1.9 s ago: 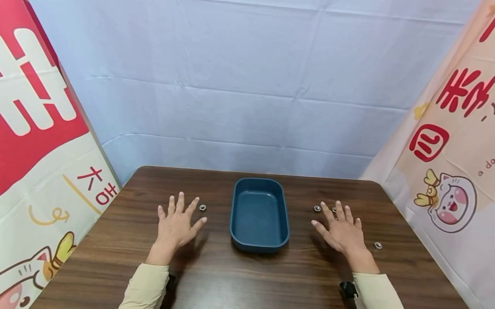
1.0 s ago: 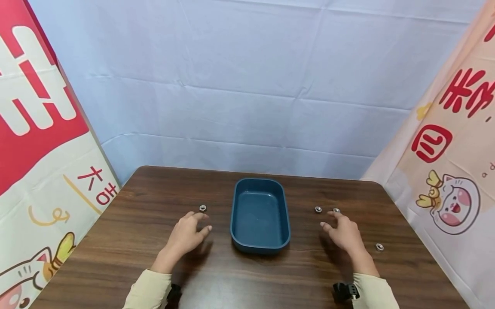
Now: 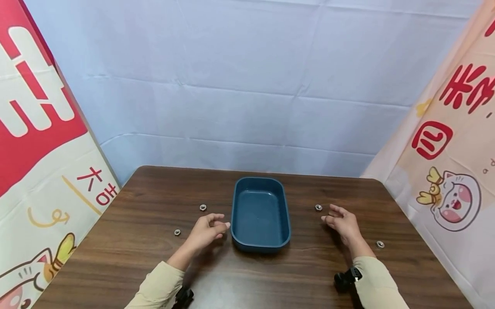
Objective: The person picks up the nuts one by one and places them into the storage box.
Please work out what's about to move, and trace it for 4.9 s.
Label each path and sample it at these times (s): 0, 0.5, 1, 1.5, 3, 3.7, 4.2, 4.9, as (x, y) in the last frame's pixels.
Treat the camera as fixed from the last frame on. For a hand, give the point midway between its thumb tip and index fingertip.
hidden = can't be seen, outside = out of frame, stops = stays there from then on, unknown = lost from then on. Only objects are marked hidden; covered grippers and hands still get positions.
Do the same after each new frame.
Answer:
silver metal nut: (319, 207) (319, 207) (318, 207) (317, 208) (310, 204) (290, 196) (277, 193) (255, 187)
left hand: (233, 220) (238, 226) stops
right hand: (332, 211) (330, 207) (327, 207) (323, 210) (315, 204) (295, 197) (282, 194) (260, 189)

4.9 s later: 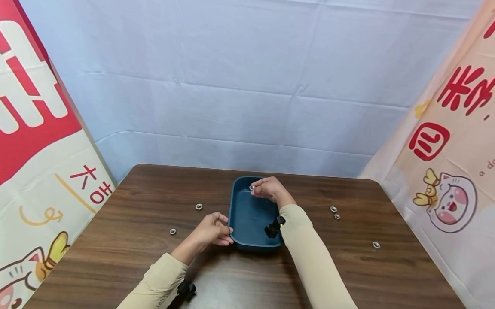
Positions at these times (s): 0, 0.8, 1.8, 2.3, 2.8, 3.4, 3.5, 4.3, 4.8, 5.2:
silver metal nut: (252, 187) (240, 194) stops
right hand: (257, 189) (246, 196) (254, 195) (255, 197) (256, 200) (276, 204) (281, 205) (317, 212) (332, 216) (341, 216)

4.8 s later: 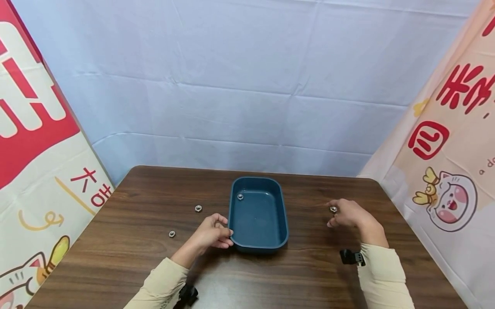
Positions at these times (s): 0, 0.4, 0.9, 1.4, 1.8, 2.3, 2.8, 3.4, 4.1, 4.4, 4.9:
small silver metal nut: (337, 216) (337, 216) (337, 216) (336, 216) (335, 216) (337, 215) (336, 214) (319, 203) (297, 191) (288, 190) (276, 186)
right hand: (332, 215) (341, 216) (345, 214) (341, 217) (339, 218) (342, 216) (340, 213) (322, 203) (302, 192) (294, 190) (282, 186)

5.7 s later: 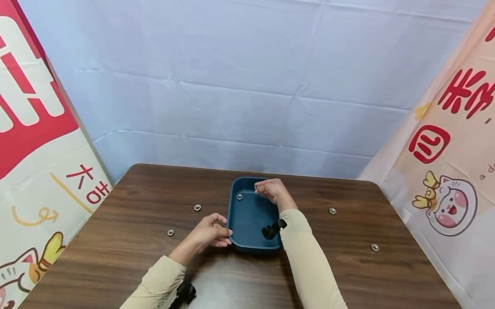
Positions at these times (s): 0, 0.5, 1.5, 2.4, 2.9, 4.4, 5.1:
small silver metal nut: (257, 187) (251, 194) (246, 195) stops
right hand: (262, 187) (256, 193) (251, 194) (255, 200) (268, 203) (313, 216) (329, 213)

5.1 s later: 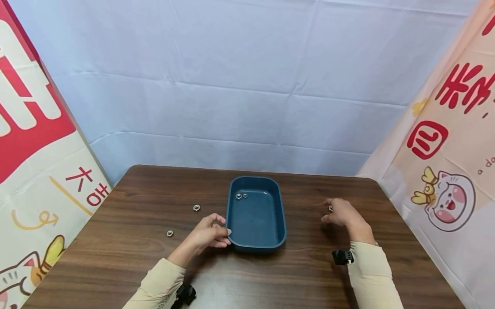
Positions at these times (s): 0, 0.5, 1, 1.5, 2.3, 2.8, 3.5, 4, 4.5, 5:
silver metal nut: (331, 208) (331, 208) (331, 208) (328, 210) (326, 209) (318, 205) (297, 193) (282, 189) (268, 186) (257, 188)
right hand: (328, 211) (335, 205) (337, 207) (334, 212) (331, 210) (323, 205) (303, 193) (287, 189) (274, 186) (262, 189)

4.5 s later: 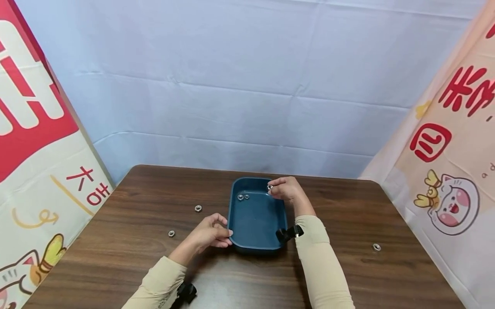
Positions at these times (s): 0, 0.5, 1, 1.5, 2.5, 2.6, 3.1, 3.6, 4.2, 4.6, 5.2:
silver metal nut: (270, 187) (259, 189) (254, 190) (251, 197) stops
right hand: (276, 188) (264, 190) (259, 192) (260, 197) (252, 192) (254, 193) (271, 200) (289, 208) (306, 218) (316, 223) (335, 228)

